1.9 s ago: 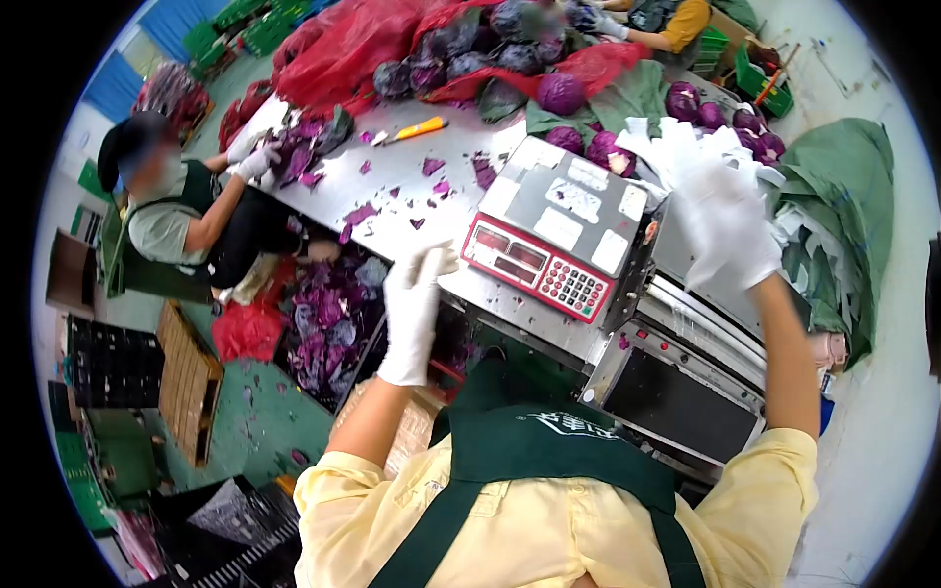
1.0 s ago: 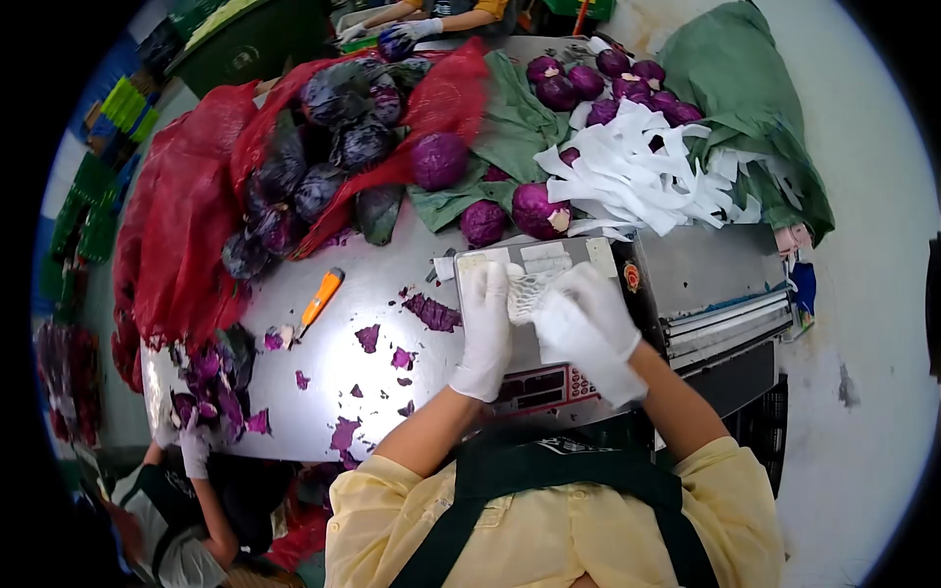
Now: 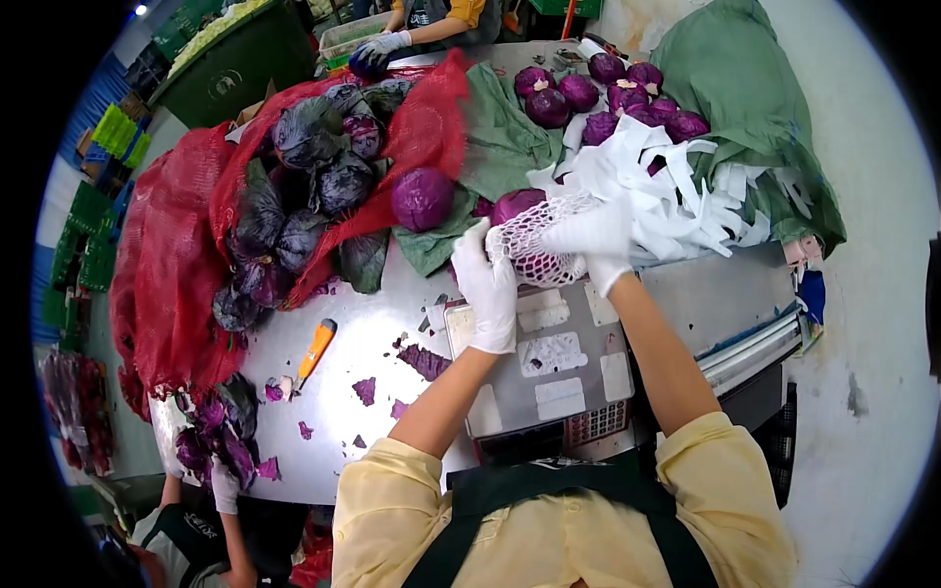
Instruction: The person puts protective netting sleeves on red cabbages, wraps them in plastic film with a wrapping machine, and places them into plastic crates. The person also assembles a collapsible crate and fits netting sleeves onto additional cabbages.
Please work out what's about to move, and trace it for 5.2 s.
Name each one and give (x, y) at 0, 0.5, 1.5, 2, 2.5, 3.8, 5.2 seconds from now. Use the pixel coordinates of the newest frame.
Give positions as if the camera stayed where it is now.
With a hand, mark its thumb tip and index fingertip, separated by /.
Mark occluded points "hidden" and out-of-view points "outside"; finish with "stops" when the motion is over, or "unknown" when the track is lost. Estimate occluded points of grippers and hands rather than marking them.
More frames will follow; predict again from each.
large red cabbage with pale stem: (526, 225) (535, 384) (545, 484) (555, 441) (501, 395) (502, 205) (502, 205)
white foam net sleeve: (547, 240) (521, 349) (544, 451) (546, 412) (499, 379) (502, 204) (502, 204)
round red cabbage: (422, 198) (422, 198) (422, 198) (422, 198) (422, 198) (422, 198) (536, 366)
white foam net sleeve: hidden hidden hidden hidden hidden (540, 413) (554, 397)
left hand: (494, 236)/(486, 227) (455, 341)/(481, 327) (488, 404)/(541, 417) (443, 447)/(481, 395) (465, 350)/(494, 333) (497, 320)/(495, 323) (500, 382)/(503, 389)
right hand: (574, 235)/(574, 226) (554, 322)/(551, 311) (599, 443)/(571, 463) (585, 405)/(558, 374) (569, 323)/(561, 307) (518, 332)/(511, 320) (577, 339)/(573, 341)

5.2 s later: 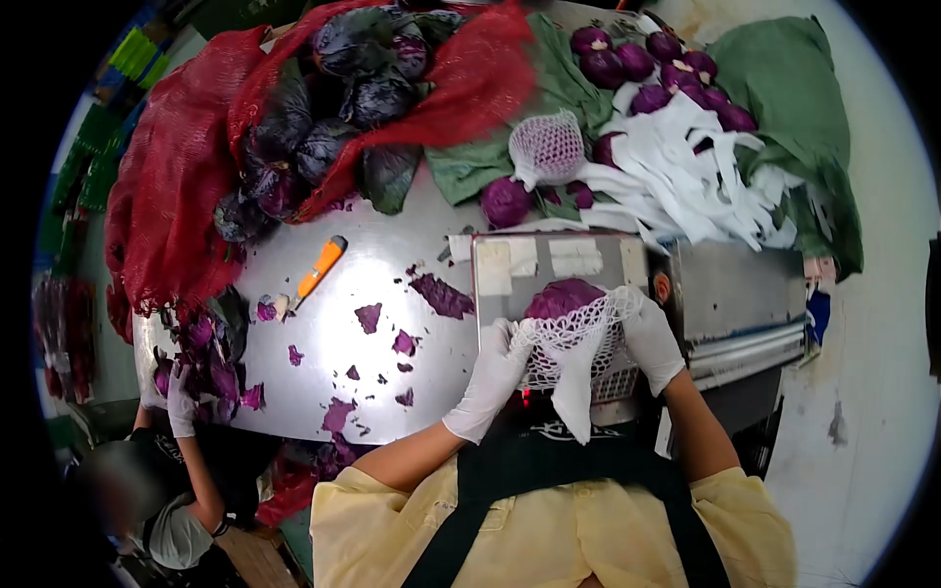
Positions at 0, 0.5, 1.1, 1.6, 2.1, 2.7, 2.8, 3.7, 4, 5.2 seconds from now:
round red cabbage: (566, 313) (576, 314) (579, 445) (579, 436) (536, 239) (474, 125) stops
white foam net sleeve: (576, 350) (572, 296) (575, 451) (561, 418) (532, 238) (474, 125) stops
bright purple cabbage: hidden hidden hidden (440, 209) (440, 209) (440, 209) (440, 209) (440, 209) (440, 209) (417, 179)
white foam net sleeve: hidden hidden hidden hidden hidden hidden hidden (613, 399) (579, 385) (424, 186)
left hand: (529, 323)/(527, 332) (533, 296)/(526, 297) (544, 420)/(583, 413) (514, 367)/(558, 366) (553, 224)/(554, 197) (448, 99)/(423, 107) (475, 91)/(443, 87) (545, 317)/(536, 320) (511, 307)/(515, 297) (375, 180)/(393, 173)
right hand: (617, 291)/(609, 293) (618, 278)/(596, 284) (649, 478)/(626, 489) (612, 379)/(575, 377) (615, 221)/(590, 205) (680, 171)/(680, 170) (689, 169)/(687, 164) (578, 320)/(556, 295) (520, 300)/(504, 275) (444, 157)/(453, 170)

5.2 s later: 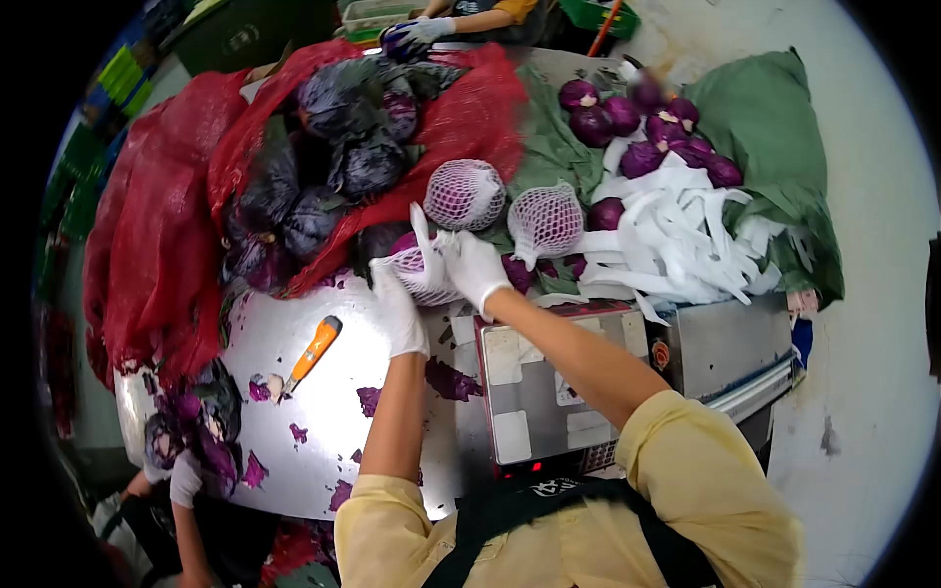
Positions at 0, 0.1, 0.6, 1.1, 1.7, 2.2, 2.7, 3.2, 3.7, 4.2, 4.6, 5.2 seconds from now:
bright purple cabbage: (418, 262) (418, 263) (525, 487) (598, 529) (453, 286) (446, 268) stops
white foam net sleeve: (423, 268) (433, 285) (529, 489) (591, 512) (452, 289) (446, 268) stops
small dark red cabbage: (606, 215) (606, 215) (606, 215) (606, 215) (606, 215) (606, 215) (621, 215) (624, 380) (622, 399) (652, 449) (652, 449) (593, 288)
white foam net sleeve: hidden hidden hidden hidden hidden hidden hidden hidden (798, 400) (708, 476) (660, 529) (599, 272)
pile of white foam sleeves: (676, 232) (676, 232) (676, 232) (676, 232) (676, 232) (716, 248) (742, 252) (731, 247) (719, 249) stops
left hand: (373, 263)/(390, 252) (364, 268)/(384, 248) (463, 432)/(529, 438) (532, 480)/(577, 457) (410, 274)/(442, 263) (572, 217)/(558, 192) (640, 207)/(609, 186) (628, 409)/(651, 345) (636, 386)/(631, 339) (698, 418)/(693, 397) (672, 455)/(661, 453) (557, 243)/(534, 241)
right hand: (446, 239)/(453, 250) (457, 262)/(466, 270) (584, 514)/(564, 503) (624, 466)/(582, 475) (606, 267)/(604, 243) (714, 267)/(715, 248) (718, 268)/(713, 262) (673, 241)/(670, 236) (806, 363)/(787, 343) (701, 433)/(679, 426) (674, 429)/(662, 435) (646, 245)/(646, 248)

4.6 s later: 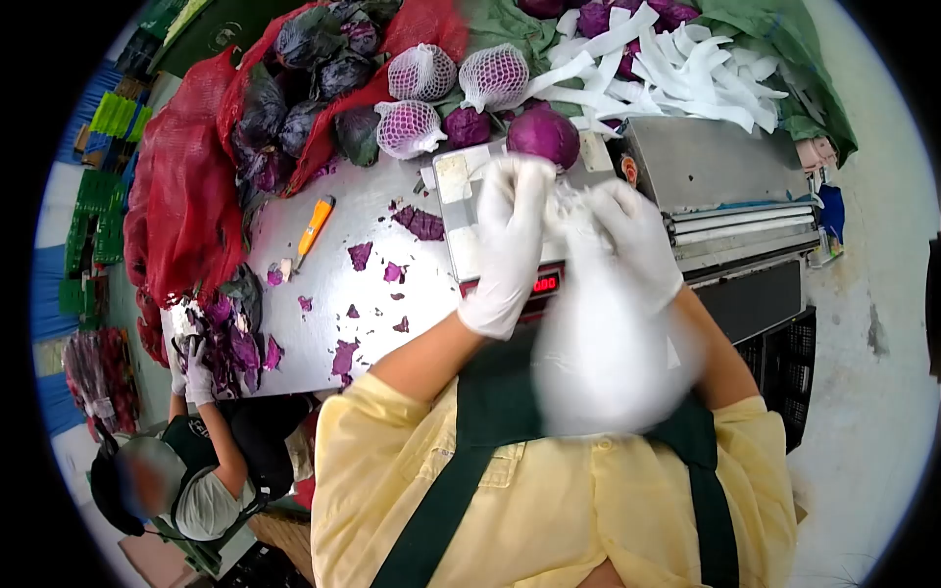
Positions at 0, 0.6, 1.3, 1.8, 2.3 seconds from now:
small dark red cabbage: (543, 138) (523, 104) (521, 105) (534, 192) (539, 192)
white foam net sleeve: (606, 323) (528, 90) (517, 87) (531, 181) (533, 261)
left hand: (561, 183)/(556, 190) (473, 70)/(466, 81) (496, 82)/(490, 88) (494, 197)/(491, 177) (475, 243)/(480, 237)
right hand: (598, 189)/(586, 200) (561, 53)/(575, 64) (535, 60)/(542, 76) (553, 158)/(556, 160) (591, 236)/(580, 238)

